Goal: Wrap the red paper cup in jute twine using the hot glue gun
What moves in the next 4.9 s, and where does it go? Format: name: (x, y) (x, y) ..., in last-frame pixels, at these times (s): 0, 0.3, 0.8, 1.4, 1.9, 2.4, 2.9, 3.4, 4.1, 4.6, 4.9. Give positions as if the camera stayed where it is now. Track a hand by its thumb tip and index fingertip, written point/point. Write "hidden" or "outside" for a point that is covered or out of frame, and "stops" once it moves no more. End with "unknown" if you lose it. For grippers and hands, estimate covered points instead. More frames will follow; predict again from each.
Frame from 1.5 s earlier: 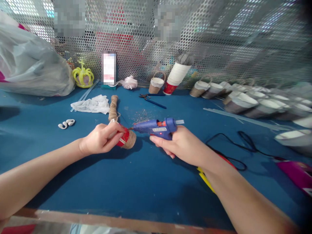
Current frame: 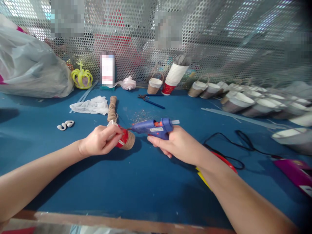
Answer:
red paper cup partly wrapped in twine: (125, 139) (124, 138) (122, 136) (123, 133) (123, 136) (127, 144) (126, 146) (128, 149) (129, 149) (129, 149) (127, 147)
blue hot glue gun: (155, 128) (157, 132) (156, 137) (164, 104) (151, 113) stops
left hand: (119, 135)/(122, 137) (119, 130)/(120, 132) (119, 129)/(119, 131) (115, 129)/(119, 130) (118, 135)/(121, 136) (122, 148)/(128, 149) (122, 132)/(125, 132) (123, 138)/(126, 137) (120, 142)/(126, 140) (120, 143)/(127, 142) (118, 140)/(122, 137)
right hand: (148, 138)/(158, 147) (151, 140)/(166, 152) (150, 146)/(163, 156) (159, 111)/(162, 117) (150, 112)/(153, 117) (115, 126)/(118, 130) (134, 119)/(135, 120) (130, 122)/(132, 123) (127, 127)/(129, 127) (125, 129)/(127, 129) (124, 129)/(126, 130)

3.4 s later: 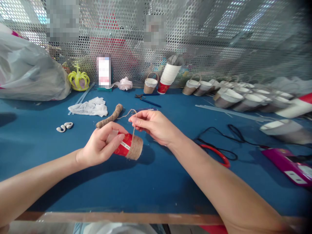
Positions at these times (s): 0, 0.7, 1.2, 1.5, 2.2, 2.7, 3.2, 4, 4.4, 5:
red paper cup partly wrapped in twine: (128, 146) (129, 145) (129, 145) (126, 144) (117, 129) (119, 130) (123, 129) (127, 139) (129, 146) (130, 153)
roll of jute twine: (112, 117) (112, 117) (112, 117) (112, 117) (112, 117) (112, 117) (112, 117) (112, 117) (112, 117) (96, 113)
left hand: (122, 136)/(125, 135) (120, 140)/(125, 137) (120, 140)/(127, 138) (117, 137)/(121, 134) (112, 116)/(113, 117) (113, 120)/(115, 120) (117, 129)/(119, 123) (123, 131)/(131, 127) (126, 138)/(134, 137) (127, 143)/(135, 143)
right hand: (128, 120)/(130, 121) (125, 125)/(127, 125) (123, 127)/(126, 127) (123, 128)/(125, 128) (124, 130)/(127, 120) (123, 131)/(126, 123) (130, 118)/(130, 115) (133, 113)/(126, 121) (126, 109)/(120, 121) (110, 87)/(108, 96)

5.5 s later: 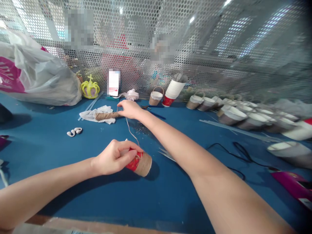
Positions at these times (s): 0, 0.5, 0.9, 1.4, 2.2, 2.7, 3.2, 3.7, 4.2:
red paper cup partly wrapped in twine: (138, 162) (137, 156) (133, 148) (136, 146) (133, 151) (131, 147) stops
blue hot glue gun: (159, 125) (159, 125) (159, 125) (159, 125) (156, 124) (169, 129) (165, 147) (165, 152) (165, 151)
roll of jute twine: (107, 116) (117, 103) (126, 101) (130, 103) stops
left hand: (136, 151)/(142, 153) (135, 145)/(141, 147) (131, 138)/(135, 141) (132, 140)/(135, 132) (132, 140)/(132, 144) (130, 137)/(128, 141) stops
right hand: (119, 111)/(118, 108) (125, 102)/(126, 102) (128, 104)/(129, 105) (140, 147)/(134, 132) (161, 132)/(161, 131) (164, 140)/(164, 142) (158, 156)/(169, 164) (160, 158)/(167, 163) (162, 156)/(164, 163)

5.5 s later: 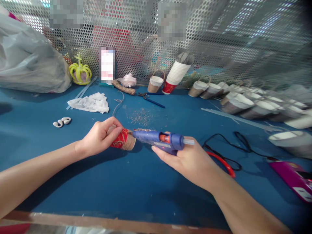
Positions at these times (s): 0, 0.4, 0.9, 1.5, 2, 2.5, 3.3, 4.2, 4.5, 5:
blue hot glue gun: (160, 140) (160, 142) (158, 151) (158, 151) (163, 142) (162, 136) (162, 136) (163, 140) (160, 147) (162, 142)
left hand: (120, 129)/(119, 132) (120, 128)/(119, 132) (120, 127)/(118, 131) (120, 129)/(118, 132) (120, 132)/(120, 133) (119, 134)/(121, 135) (120, 136)/(121, 137) (120, 132)/(121, 135) stops
right hand: (154, 147)/(157, 152) (156, 148)/(162, 154) (155, 154)/(160, 160) (158, 155)/(161, 160) (157, 149)/(167, 159) (156, 145)/(169, 157) (156, 143)/(169, 156) (157, 146)/(166, 155) (157, 153)/(161, 159) (159, 149)/(161, 156)

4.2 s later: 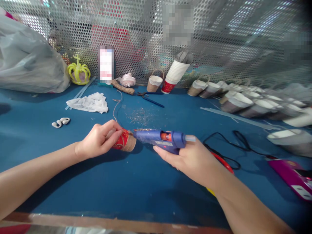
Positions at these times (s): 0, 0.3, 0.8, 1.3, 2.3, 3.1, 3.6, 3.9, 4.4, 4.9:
red paper cup partly wrapped in twine: (124, 140) (123, 138) (123, 139) (126, 142) (126, 141) (126, 142) (125, 143) (124, 146) (123, 147) (126, 151)
blue hot glue gun: (162, 139) (159, 147) (162, 142) (161, 135) (164, 128) (152, 112) hidden hidden hidden hidden
left hand: (119, 132)/(120, 134) (119, 128)/(118, 132) (119, 130)/(119, 133) (119, 136)/(121, 139) (119, 136)/(121, 138) (121, 143)/(124, 143) (120, 135)/(123, 130) (123, 130)/(123, 130) (125, 130)/(121, 132) (125, 135)/(123, 137)
right hand: (157, 145)/(165, 154) (156, 153)/(160, 159) (158, 148)/(160, 155) (155, 143)/(163, 153) (157, 141)/(164, 148) (147, 110)/(150, 115) (129, 115)/(132, 119) (135, 112)/(138, 119) (137, 111)/(140, 118) (135, 113)/(138, 121)

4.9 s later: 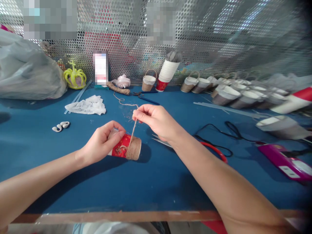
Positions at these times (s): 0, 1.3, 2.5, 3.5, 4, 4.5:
red paper cup partly wrapped in twine: (126, 147) (128, 146) (116, 129) (118, 123) (113, 123) (113, 126)
left hand: (123, 132)/(122, 135) (120, 141)/(125, 141) (112, 114)/(111, 118) (110, 124)/(113, 119) (108, 111)/(115, 109) (108, 114)/(110, 119)
right hand: (131, 112)/(135, 119) (125, 123)/(130, 128) (126, 116)/(127, 118) (127, 114)/(128, 113) (121, 128)/(123, 114) (120, 133)/(121, 120)

